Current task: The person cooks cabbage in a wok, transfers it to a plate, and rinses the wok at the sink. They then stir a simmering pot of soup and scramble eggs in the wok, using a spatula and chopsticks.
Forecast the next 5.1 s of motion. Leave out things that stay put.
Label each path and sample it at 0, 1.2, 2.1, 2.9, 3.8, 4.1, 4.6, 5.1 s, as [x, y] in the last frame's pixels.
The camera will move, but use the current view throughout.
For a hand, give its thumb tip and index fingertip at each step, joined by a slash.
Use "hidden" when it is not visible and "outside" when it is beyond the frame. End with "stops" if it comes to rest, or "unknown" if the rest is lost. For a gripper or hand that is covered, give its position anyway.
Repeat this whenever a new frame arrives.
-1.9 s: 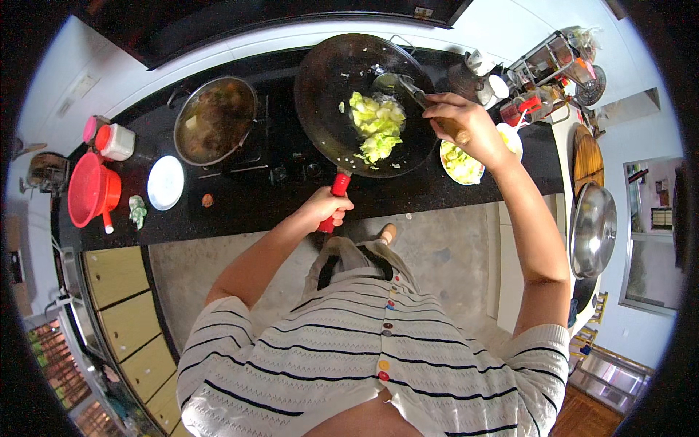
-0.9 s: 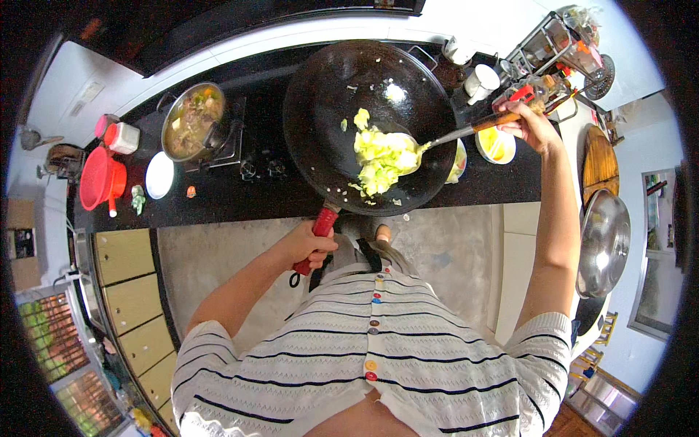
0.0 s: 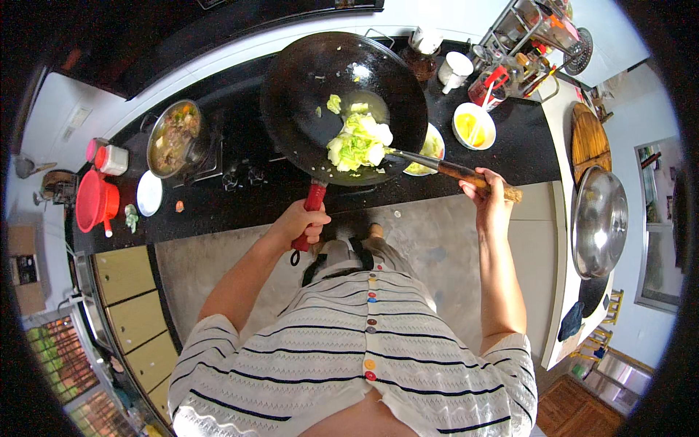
black wok with red handle: [344, 109] [308, 104] [319, 104] [317, 102] [368, 104] [376, 102] [378, 93] [376, 95]
metal spatula with wooden handle: hidden [475, 174] [473, 166] [442, 169] [402, 128] [420, 162] [478, 162] [436, 131]
left hand: [329, 218]/[318, 213] [305, 207]/[293, 205] [314, 207]/[302, 204] [314, 206]/[303, 202] [356, 217]/[348, 210] [363, 210]/[355, 204] [370, 199]/[362, 192] [380, 201]/[371, 196]

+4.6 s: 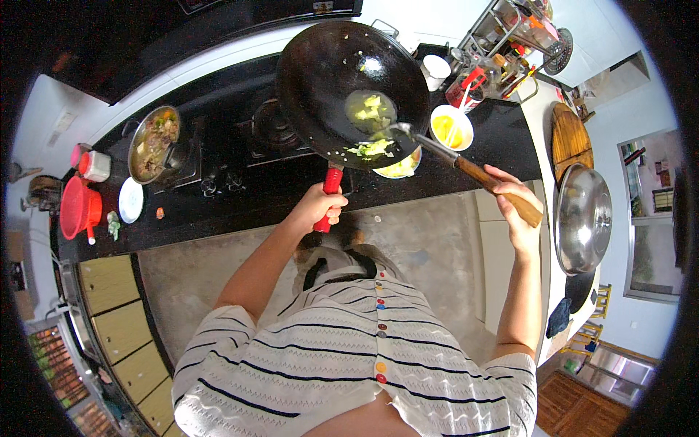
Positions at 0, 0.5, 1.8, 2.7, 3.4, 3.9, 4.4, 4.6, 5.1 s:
black wok with red handle: [353, 95] [351, 98] [329, 99] [330, 93] [312, 92] [272, 133] [143, 319] [128, 353] [104, 373]
metal spatula with wooden handle: [453, 160] [410, 131] [447, 163] [441, 123] [461, 134] [420, 116] [193, 261] [150, 301] [100, 329]
left hand: [347, 201]/[338, 195] [356, 203]/[347, 198] [349, 202]/[340, 198] [352, 197]/[343, 192] [339, 192]/[330, 188] [318, 247]/[308, 248] [216, 372]/[212, 373] [187, 386]/[186, 389] [129, 380]/[132, 382]
right hand: [498, 201]/[495, 189] [429, 174]/[428, 166] [476, 211]/[475, 202] [493, 141]/[493, 133] [507, 152]/[505, 145] [507, 134]/[496, 133] [227, 238]/[228, 240] [154, 276]/[157, 278] [88, 305]/[91, 307]

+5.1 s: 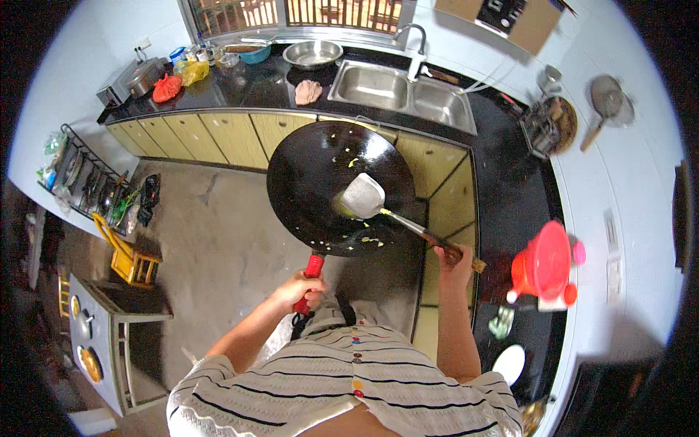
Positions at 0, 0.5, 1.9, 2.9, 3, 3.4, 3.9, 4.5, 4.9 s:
black wok with red handle: [341, 188] [344, 84] [369, 90] [370, 99] stops
metal spatula with wooden handle: [413, 227] [402, 123] [407, 100] [403, 75] [401, 74] [404, 81] [395, 83] [389, 79] [404, 76]
left hand: [326, 285]/[319, 281] [339, 139]/[332, 138] [365, 124]/[359, 123] [355, 139]/[351, 140] stops
right hand: [461, 245]/[454, 246] [439, 131]/[432, 134] [434, 88]/[430, 90] [415, 77]/[414, 73] [412, 77]/[411, 73] [413, 69]/[413, 71] [405, 66]/[405, 70] [399, 73]/[399, 74] [412, 74]/[412, 72]

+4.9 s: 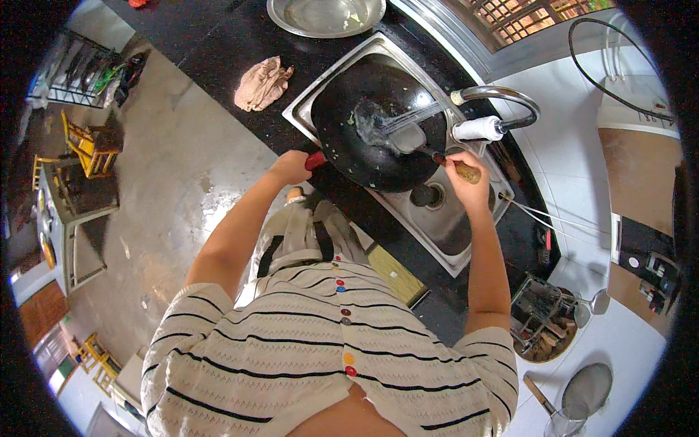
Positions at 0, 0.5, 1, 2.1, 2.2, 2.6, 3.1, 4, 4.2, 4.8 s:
metal spatula with wooden handle: [434, 155] [405, 139] [450, 166] [414, 138] [419, 150] [407, 137] [431, 153] [431, 159] [421, 134] [407, 122]
left hand: [307, 172]/[303, 167] [306, 172]/[304, 168] [308, 172]/[304, 167] [307, 173]/[302, 167] [306, 173]/[302, 168] [307, 175]/[300, 172] [311, 186]/[300, 177] [324, 204]/[314, 196] [321, 199]/[313, 195] [311, 197]/[304, 188]
right hand: [449, 162]/[451, 159] [429, 150]/[429, 148] [484, 133]/[480, 138] [430, 154]/[433, 150] [440, 158]/[441, 155] [436, 144]/[434, 143] [481, 159]/[473, 159] [443, 167]/[448, 163] [430, 156]/[433, 150] [425, 134]/[427, 130]

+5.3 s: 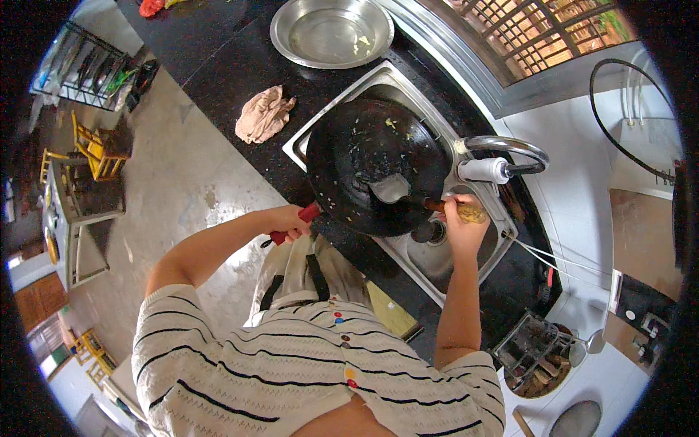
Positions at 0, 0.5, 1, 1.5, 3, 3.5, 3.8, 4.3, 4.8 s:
black wok with red handle: [377, 167] [377, 180] [384, 198] [357, 197] outside outside outside outside outside
metal spatula with wooden handle: [425, 202] [430, 205] [431, 210] [437, 218] [177, 428] outside outside outside outside
left hand: [309, 235]/[303, 227] [317, 232]/[305, 226] [309, 240]/[298, 234] [276, 227]/[267, 217] [193, 409]/[197, 410] outside outside outside outside
right hand: [445, 198]/[449, 199] [443, 199]/[447, 201] [450, 197]/[452, 199] [462, 193]/[463, 199] [166, 427]/[166, 426] outside outside outside outside

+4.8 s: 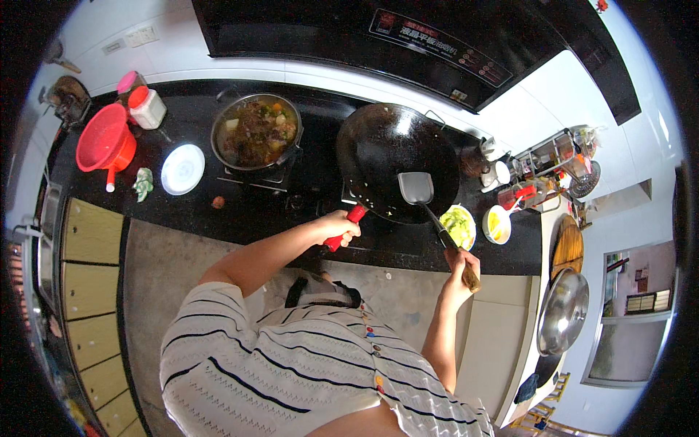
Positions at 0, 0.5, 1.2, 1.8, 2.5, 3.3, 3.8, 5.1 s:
metal spatula with wooden handle: [441, 232] [436, 220] [434, 236] [442, 235] [437, 226] [448, 215] [450, 217] [271, 132]
black stove knob: [325, 208] [324, 205] [322, 202] [327, 203] [333, 201] [358, 197] [341, 206] [267, 186]
left hand: [360, 234]/[353, 228] [347, 206]/[343, 220] [330, 195]/[332, 203] [334, 200]/[332, 205] [347, 197]/[347, 200] [375, 200]/[370, 193] [358, 205]/[355, 198] [244, 97]/[239, 96]
right hand: [462, 256]/[460, 254] [460, 251]/[457, 247] [457, 262]/[456, 257] [467, 256]/[465, 253] [464, 250]/[463, 246] [479, 236]/[479, 231] [486, 239]/[485, 234] [278, 159]/[279, 154]

